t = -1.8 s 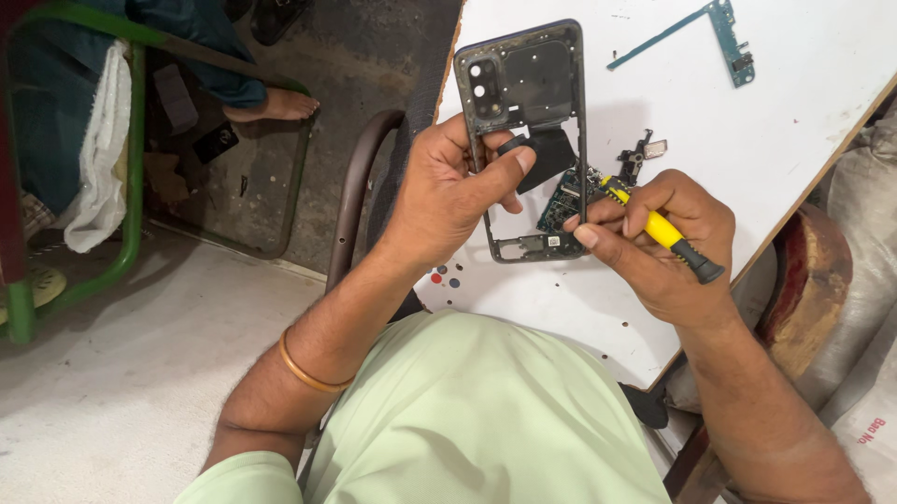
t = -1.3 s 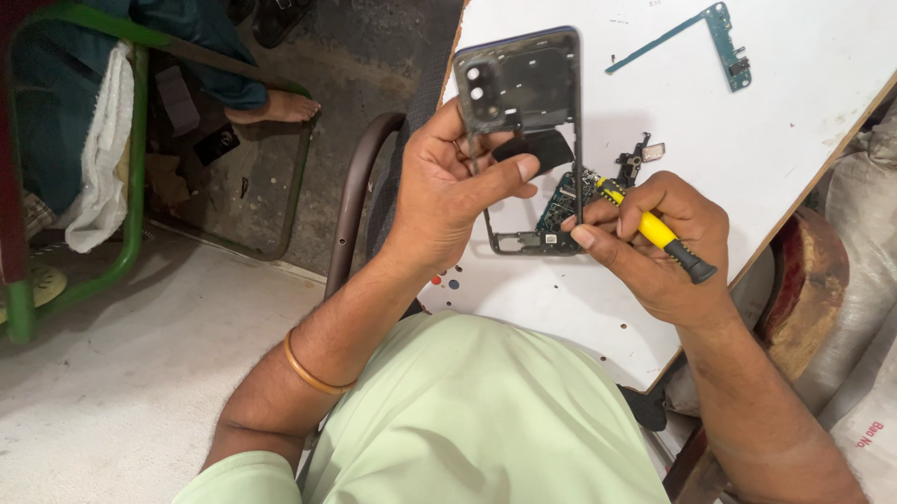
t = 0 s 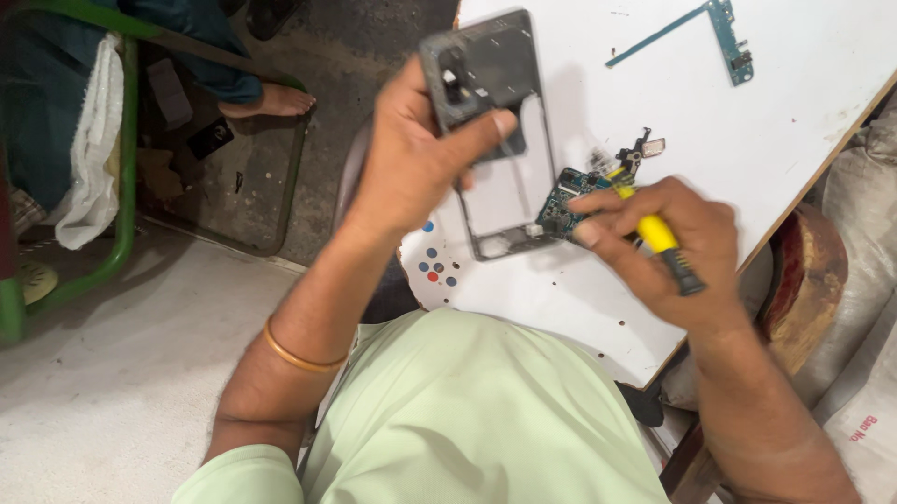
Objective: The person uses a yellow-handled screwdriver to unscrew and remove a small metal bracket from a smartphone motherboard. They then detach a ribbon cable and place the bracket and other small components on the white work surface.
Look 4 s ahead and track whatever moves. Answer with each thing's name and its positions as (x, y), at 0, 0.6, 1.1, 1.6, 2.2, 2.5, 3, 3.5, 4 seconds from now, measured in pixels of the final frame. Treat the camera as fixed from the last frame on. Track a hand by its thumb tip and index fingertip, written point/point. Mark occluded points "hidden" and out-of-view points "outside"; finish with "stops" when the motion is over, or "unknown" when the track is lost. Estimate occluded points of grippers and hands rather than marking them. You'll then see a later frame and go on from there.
dark phone frame: (493, 136) (504, 112) (519, 133) stops
yellow-handled screwdriver: (652, 228) (618, 209) (684, 200) (665, 243) (728, 306) (674, 282) (683, 275) (646, 225) (665, 260)
blue phone motherboard: (575, 206) (575, 206) (611, 207) (602, 235) (488, 211) (563, 253) (575, 254) (553, 266) (556, 285)
black plastic bracket: (632, 155) (632, 155) (632, 155) (632, 155) (632, 155) (632, 155) (625, 164) (619, 172) (593, 239)
small square black component: hidden hidden hidden hidden (500, 228) (565, 271) (577, 273) (554, 281) hidden
left hand: (503, 119)/(487, 75) (500, 108)/(461, 18) (463, 126)/(435, 84) (555, 239)/(570, 194) (445, 203)/(454, 199) (516, 242)/(532, 221) (528, 257)/(543, 206) (530, 274)/(537, 217) (581, 308)/(588, 228)
right hand: (591, 226)/(618, 228) (576, 253)/(606, 217) (603, 258)/(662, 212) (592, 275)/(645, 253) (673, 293)/(717, 300) (626, 272)/(657, 274) (629, 260)/(659, 269) (624, 196)/(642, 202) (610, 261)/(656, 257)

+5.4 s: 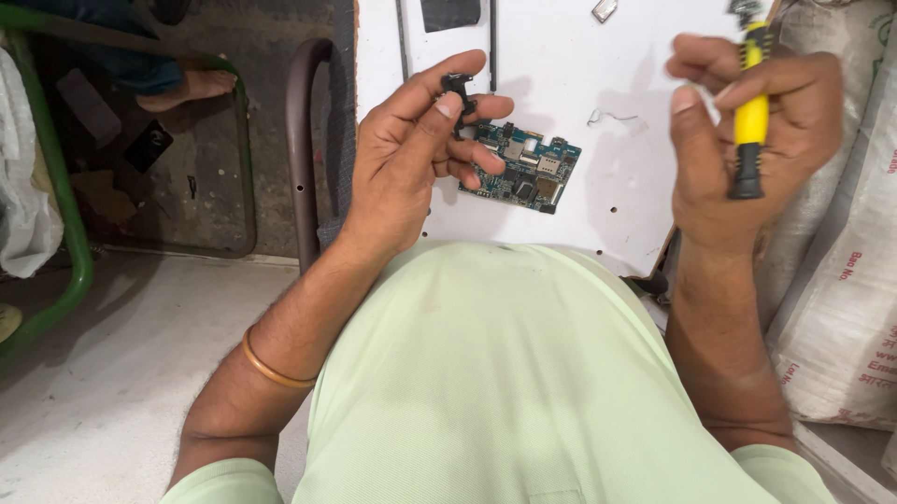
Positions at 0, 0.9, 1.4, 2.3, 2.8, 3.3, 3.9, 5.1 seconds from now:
yellow-handled screwdriver: (753, 101) (644, 181) (580, 162) (675, 117) (732, 82) (687, 156) (671, 153) (632, 164)
blue phone motherboard: (521, 167) (521, 167) (525, 158) (564, 136) (561, 138) (524, 134) (528, 121) (527, 118)
black plastic bracket: (457, 91) outside outside outside outside outside hidden hidden
small square black component: (524, 190) (524, 190) (557, 162) (618, 109) (609, 91) stops
left hand: (446, 102)/(476, 63) (544, 254)/(515, 191) (558, 349)/(555, 319) (525, 135)/(532, 96) (510, 132)/(518, 96) (483, 140)/(480, 81) (487, 130)/(485, 69) (486, 129)/(480, 76)
right hand: (681, 94)/(729, 98) (575, 192)/(630, 180) (527, 201)/(567, 171) (624, 115)/(662, 120) (674, 69)/(699, 78) (637, 139)/(669, 150) (623, 136)/(653, 146) (579, 158)/(616, 162)

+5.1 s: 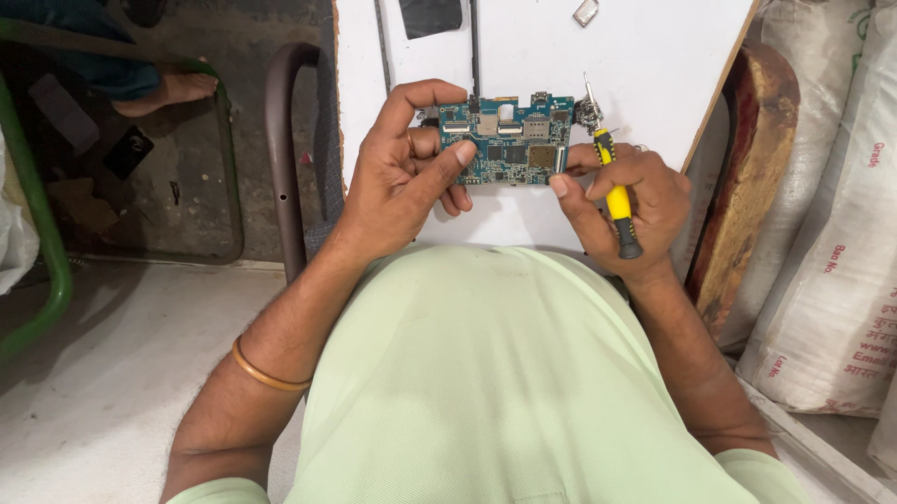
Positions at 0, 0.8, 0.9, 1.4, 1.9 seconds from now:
yellow-handled screwdriver: (612, 182) (624, 176) (625, 174) (634, 164) (633, 165)
right hand: (560, 176)/(596, 180) (579, 165)/(609, 173) (581, 164)/(612, 172) (587, 158)/(622, 166) (576, 166)/(620, 160)

